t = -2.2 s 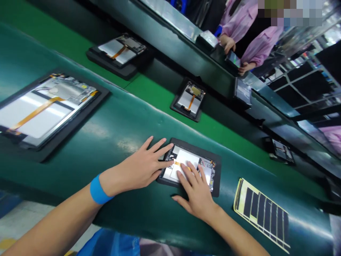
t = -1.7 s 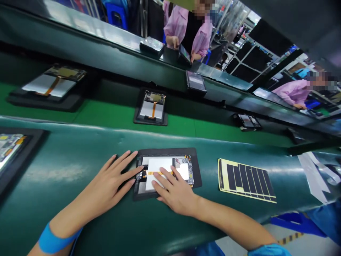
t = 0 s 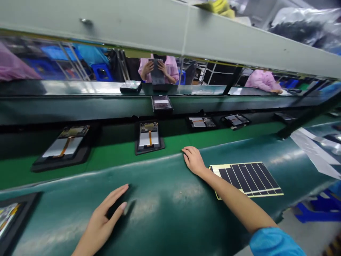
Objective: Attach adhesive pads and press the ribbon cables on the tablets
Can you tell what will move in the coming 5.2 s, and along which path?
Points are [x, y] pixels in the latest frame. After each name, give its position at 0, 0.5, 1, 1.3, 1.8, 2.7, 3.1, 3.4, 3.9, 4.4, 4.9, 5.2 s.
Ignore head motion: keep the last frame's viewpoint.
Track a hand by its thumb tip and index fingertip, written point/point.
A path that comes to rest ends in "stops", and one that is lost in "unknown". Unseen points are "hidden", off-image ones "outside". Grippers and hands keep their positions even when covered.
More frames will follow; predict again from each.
open tablet on black foam tray: [149, 137] [149, 137] [149, 142] [155, 167] [169, 199] [174, 198] [176, 197] [176, 196] [176, 196] [175, 194] [173, 195] [172, 197]
left hand: [124, 203]/[129, 188] [136, 150]/[136, 149] [143, 143]/[141, 149] [143, 164]/[140, 167] [137, 184]/[139, 184] [135, 211]/[143, 203] [136, 220]/[146, 204] stops
right hand: [185, 155]/[181, 150] [169, 143]/[171, 139] [162, 152]/[164, 156] [175, 172]/[170, 172] [153, 223]/[146, 210] [149, 222]/[148, 205] [150, 223]/[147, 206] [150, 224]/[146, 208] [152, 218]/[146, 205] [153, 216]/[146, 205] [152, 214]/[145, 206] [151, 202]/[145, 200]

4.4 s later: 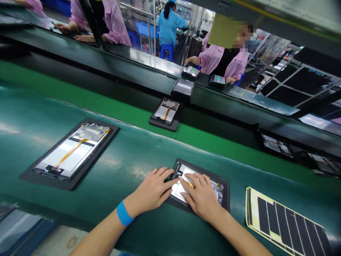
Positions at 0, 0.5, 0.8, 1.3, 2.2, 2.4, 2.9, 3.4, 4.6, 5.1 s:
left hand: [170, 188]/[179, 181] [169, 188]/[178, 181] [169, 188]/[179, 181] [170, 185]/[178, 178] [224, 200]/[228, 196] [222, 199]/[226, 196] [221, 199]/[226, 196] [222, 199]/[227, 196] [242, 202]/[253, 196] [243, 213]/[249, 202]
right hand: [183, 193]/[179, 180] [183, 191]/[179, 181] [188, 182]/[182, 177] [246, 200]/[240, 195] [249, 189]/[242, 186] [249, 188]/[242, 186] [250, 188]/[244, 187] [248, 185]/[246, 187] [267, 199]/[261, 202] [264, 196]/[263, 203]

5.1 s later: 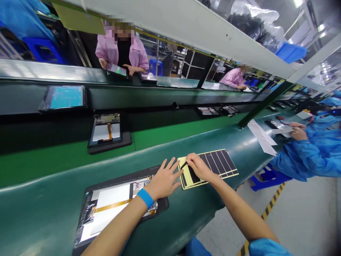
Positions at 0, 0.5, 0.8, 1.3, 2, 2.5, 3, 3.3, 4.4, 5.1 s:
small black adhesive pad: [184, 166] [185, 165] [182, 165] [174, 166] [154, 168] [126, 205] [104, 210] hidden hidden hidden
left hand: [180, 184]/[184, 171] [180, 184]/[183, 170] [179, 181]/[183, 170] [168, 176]/[172, 165] [139, 189]/[147, 178] [106, 209]/[117, 195] [104, 214]/[114, 213] [99, 213]/[108, 218] [90, 218]/[98, 218] [91, 214]/[99, 213]
right hand: [188, 160]/[190, 165] [190, 159]/[191, 165] [193, 158]/[194, 163] [178, 176]/[183, 180] [160, 178]/[158, 174] [128, 182]/[125, 160] [113, 186]/[117, 166] [112, 188]/[112, 171] [124, 199]/[112, 188] [124, 199]/[112, 188]

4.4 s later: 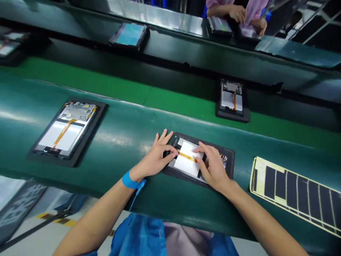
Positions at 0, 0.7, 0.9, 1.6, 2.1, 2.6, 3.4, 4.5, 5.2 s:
open tablet on black foam tray: [198, 161] [204, 160] [204, 160] [213, 162] [214, 144] [193, 84] stops
open tablet on black foam tray: [232, 98] [232, 98] [232, 98] [232, 98] [232, 98] [232, 98] [259, 104] [197, 178] [191, 170]
left hand: [174, 153]/[177, 156] [175, 150]/[177, 153] [176, 150]/[178, 152] [177, 145]/[178, 137] [180, 158]/[191, 147] [170, 108]/[173, 98] [207, 145]/[205, 139] [176, 145]/[177, 135] [174, 150]/[174, 152]
right hand: [199, 158]/[196, 143] [200, 158]/[198, 144] [199, 158]/[197, 144] [202, 158]/[201, 145] [252, 128]/[266, 118] [255, 125]/[276, 115] [249, 116]/[259, 117] [221, 177]/[220, 165] [184, 167]/[180, 154]

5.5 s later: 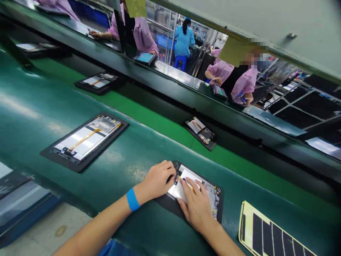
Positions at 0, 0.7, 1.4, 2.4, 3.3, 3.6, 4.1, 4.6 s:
left hand: [172, 175]/[172, 180] [174, 175]/[174, 178] [172, 188]/[177, 180] stops
right hand: [180, 197]/[179, 182] [180, 198]/[179, 181] [180, 198]/[178, 181] [185, 193]/[183, 176] [191, 191]/[181, 182] [192, 190]/[182, 181] [194, 193]/[182, 180] [187, 194]/[184, 177]

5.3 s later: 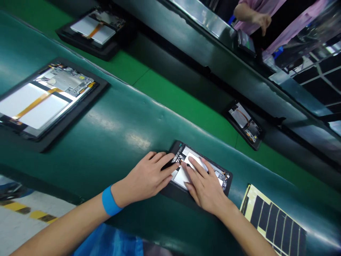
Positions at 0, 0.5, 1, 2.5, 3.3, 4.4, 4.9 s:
open tablet on black foam tray: [198, 175] [199, 174] [198, 176] [193, 183] [188, 187] [188, 184] [191, 182]
small black adhesive pad: [188, 165] [188, 166] [190, 165] hidden [184, 159] [178, 149] [178, 152]
left hand: [171, 174]/[180, 165] [170, 174]/[180, 164] [168, 172]/[181, 164] [181, 182]/[180, 186] [181, 163]/[186, 161] [168, 152]/[178, 151] [164, 163]/[175, 166]
right hand: [188, 183]/[182, 166] [188, 183]/[183, 169] [191, 182]/[185, 169] [188, 184]/[174, 180] [194, 179]/[189, 170] [184, 163]/[186, 149] [182, 162]/[181, 148]

